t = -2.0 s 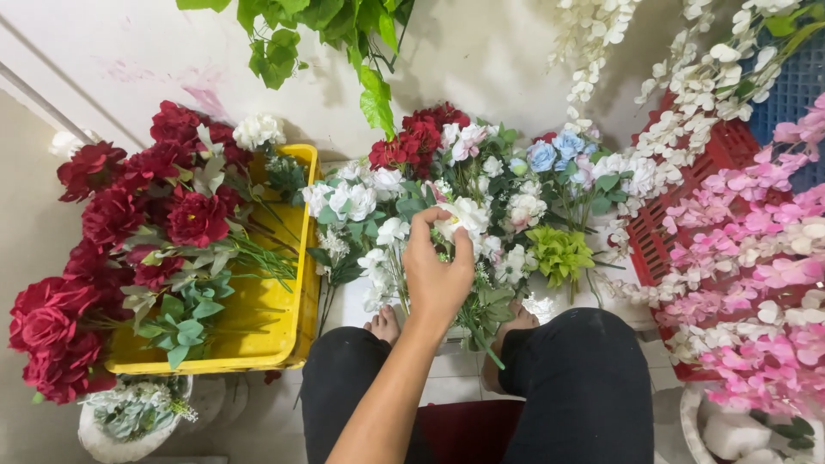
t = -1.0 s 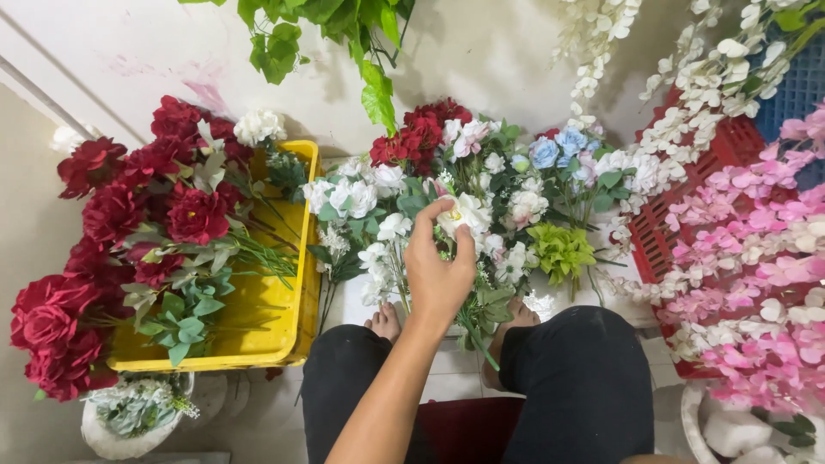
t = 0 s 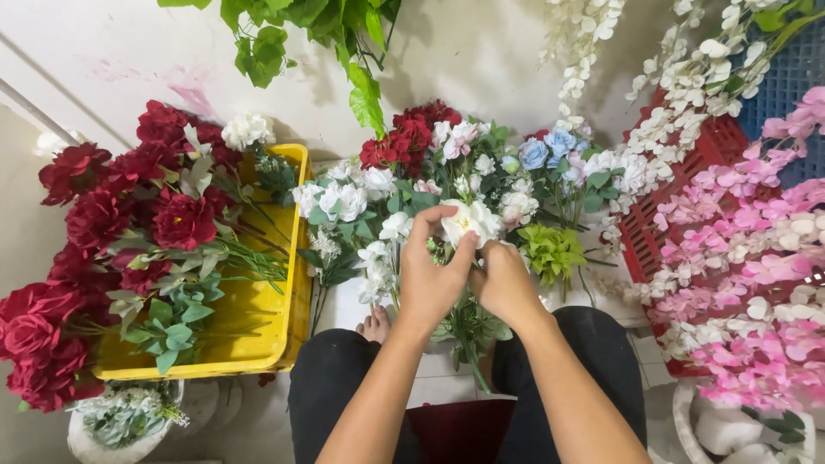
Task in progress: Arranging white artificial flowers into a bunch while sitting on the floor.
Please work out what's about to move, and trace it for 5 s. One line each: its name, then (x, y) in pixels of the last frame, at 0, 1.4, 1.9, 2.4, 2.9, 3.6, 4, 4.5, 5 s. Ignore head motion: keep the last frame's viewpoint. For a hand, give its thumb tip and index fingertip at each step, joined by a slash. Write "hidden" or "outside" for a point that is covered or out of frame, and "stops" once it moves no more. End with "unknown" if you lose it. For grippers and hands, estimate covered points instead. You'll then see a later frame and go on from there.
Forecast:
white artificial flower bunch: (454, 277) (463, 291) (464, 286) (475, 269) (476, 259) (469, 258) (453, 269) (429, 235) (456, 204)
left hand: (471, 236)/(456, 212) (452, 230)/(453, 206) (462, 229)/(448, 206) (488, 260)/(500, 271) (473, 250)/(491, 262) (465, 235)/(465, 229) (448, 230)/(453, 229) (434, 216)/(427, 209) (429, 229)/(446, 228)
right hand: (474, 267)/(480, 272) (468, 248)/(458, 253) (474, 239)/(466, 240) (508, 206)/(499, 203) (482, 222)/(480, 224) (468, 246)/(464, 242) (453, 259)/(456, 262) (445, 279)/(452, 281) (458, 263)/(457, 252)

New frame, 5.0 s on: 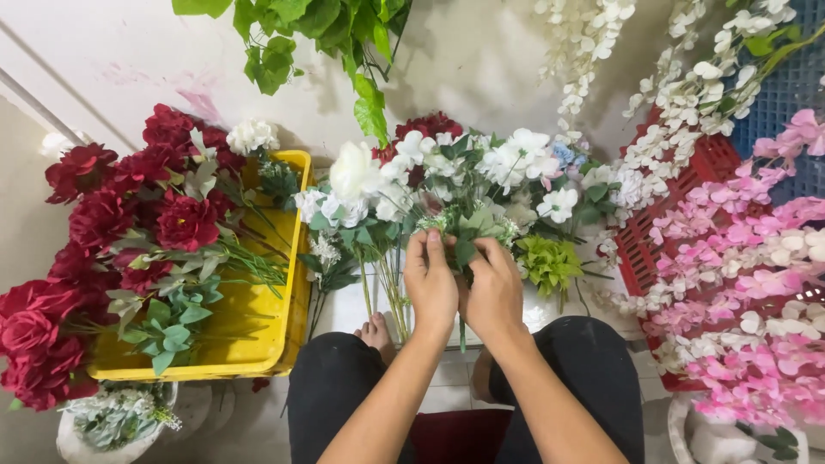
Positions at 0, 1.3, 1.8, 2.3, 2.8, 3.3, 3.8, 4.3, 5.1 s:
white artificial flower bunch: (458, 213) (449, 233) (486, 232) (458, 240) (438, 241) (444, 242) (494, 245) (477, 247) (461, 237)
left hand: (432, 235)/(448, 235) (456, 241)/(468, 240) (469, 250)/(451, 217) (454, 234)/(467, 237) (445, 234)/(461, 238) (441, 234)/(457, 239) (476, 258)/(466, 234) (469, 251)/(473, 246) (438, 237)/(453, 235)
right hand: (458, 269)/(457, 259) (476, 246)/(488, 232) (487, 246)/(480, 231) (455, 256)/(463, 251) (459, 278)/(482, 286) (471, 277)/(460, 267) (473, 255)/(473, 243) (451, 273)/(467, 245) (456, 269)/(457, 259)

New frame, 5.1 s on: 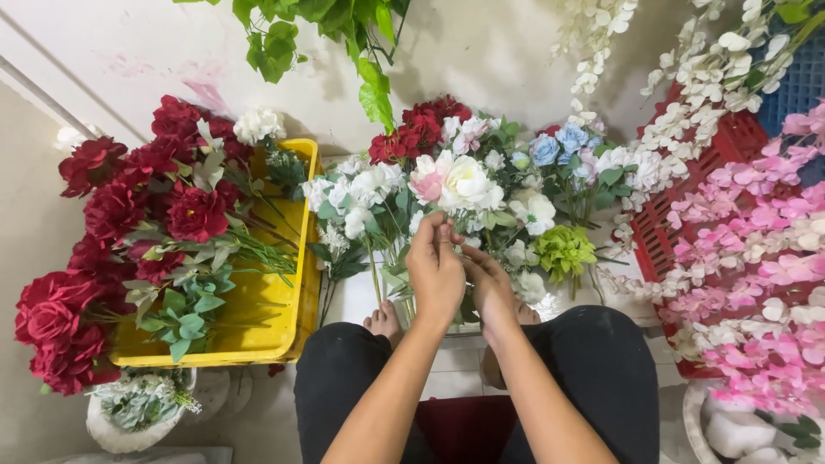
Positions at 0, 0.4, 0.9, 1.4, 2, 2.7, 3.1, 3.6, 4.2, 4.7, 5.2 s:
white artificial flower bunch: (467, 226) (472, 220) (480, 231) (508, 228) (541, 243) (524, 256) (500, 251) (506, 250) (527, 264) (509, 262) (503, 258)
left hand: (442, 226)/(458, 224) (432, 223)/(446, 219) (424, 231)/(423, 224) (466, 228)/(456, 210) (519, 245)/(522, 241) (513, 235)/(521, 220) (511, 227)/(505, 228) (530, 236)/(521, 244) (526, 241)/(531, 242) (529, 253)/(533, 242) (546, 264)/(546, 257)
right hand: (462, 258)/(464, 248) (464, 254)/(465, 244) (477, 256)/(468, 248) (498, 254)/(488, 247) (533, 263)/(525, 253) (536, 259)/(517, 229) (512, 277)/(496, 232) (579, 245)/(592, 255) (564, 217)/(547, 243) (552, 225)/(554, 212) (544, 223)/(556, 215)

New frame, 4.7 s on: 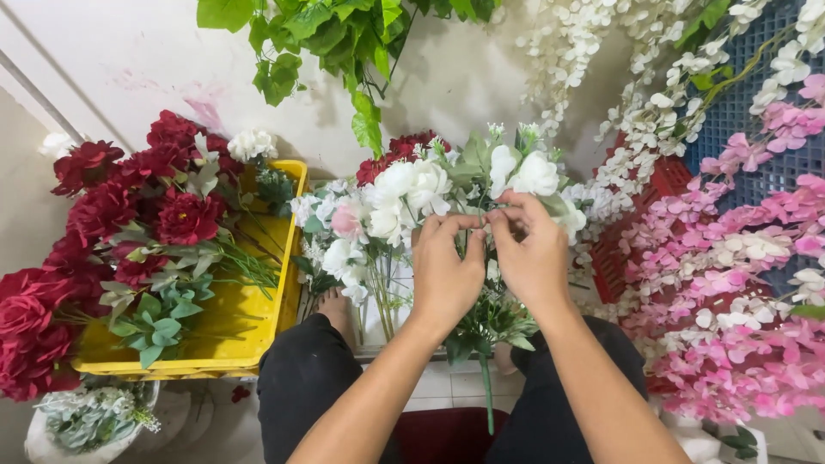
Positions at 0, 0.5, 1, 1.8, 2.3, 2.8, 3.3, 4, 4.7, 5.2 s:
left hand: (479, 233)/(482, 228) (492, 245)/(492, 241) (496, 245)/(498, 241) (492, 240)/(495, 235) (479, 229)/(489, 226) (483, 227)/(490, 231) (480, 230)/(486, 232) (472, 225)/(478, 213) (501, 241)/(501, 249) (492, 244)/(491, 252)
right hand: (496, 214)/(498, 206) (491, 216)/(501, 213) (500, 210)/(498, 223) (502, 207)/(496, 217) (493, 222)/(512, 201) (495, 210)/(495, 211) (495, 222)/(493, 212) (507, 206)/(506, 206) (513, 200)/(515, 203) (506, 202)/(508, 210)

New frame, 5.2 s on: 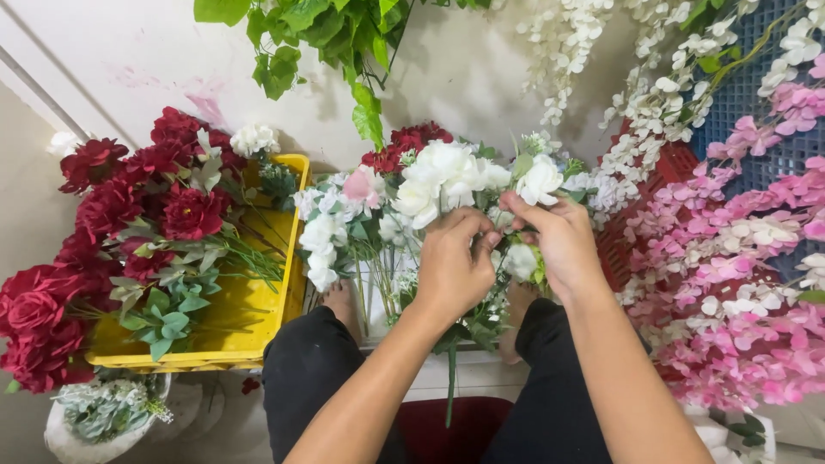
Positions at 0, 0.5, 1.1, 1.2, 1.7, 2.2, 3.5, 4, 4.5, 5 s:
white artificial flower bunch: (458, 236) (483, 254) (487, 250) (486, 249) (458, 237) (460, 246) (427, 234) (448, 234) (457, 235) (459, 243)
left hand: (492, 237)/(491, 246) (497, 237)/(499, 242) (502, 234)/(496, 241) (505, 233)/(498, 241) (493, 231)/(495, 237) (494, 224)/(489, 220) (418, 190)/(437, 191) (447, 196)/(469, 208) (450, 207)/(450, 184) (481, 214)/(491, 207)
right hand: (504, 194)/(507, 203) (502, 193)/(503, 216) (518, 191)/(521, 195) (516, 195)/(525, 194) (509, 193)/(506, 202) (497, 203)/(494, 216) (456, 307)/(460, 311) (475, 240)/(479, 223) (489, 211)/(482, 192) (498, 212)/(503, 215)

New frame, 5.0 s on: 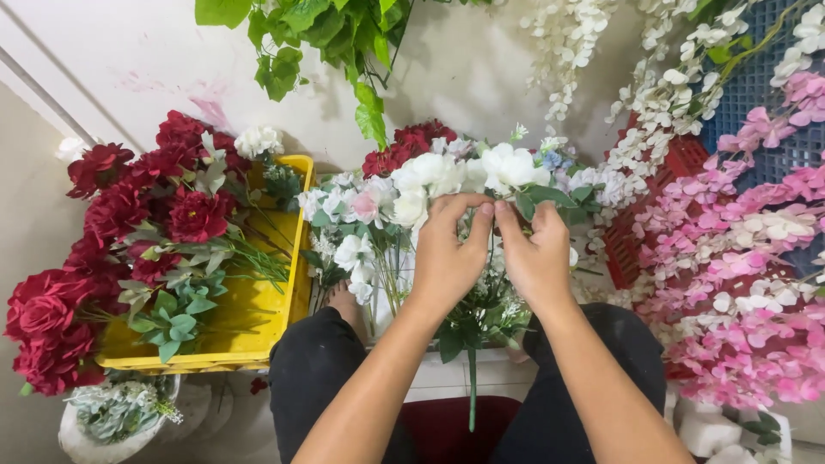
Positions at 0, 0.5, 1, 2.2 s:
left hand: (485, 209)/(496, 202) (488, 206)/(488, 185) (489, 200)/(475, 192) (469, 196)/(474, 194)
right hand: (504, 207)/(509, 210) (507, 197)/(506, 208) (494, 222)/(489, 221) (472, 240)/(480, 259)

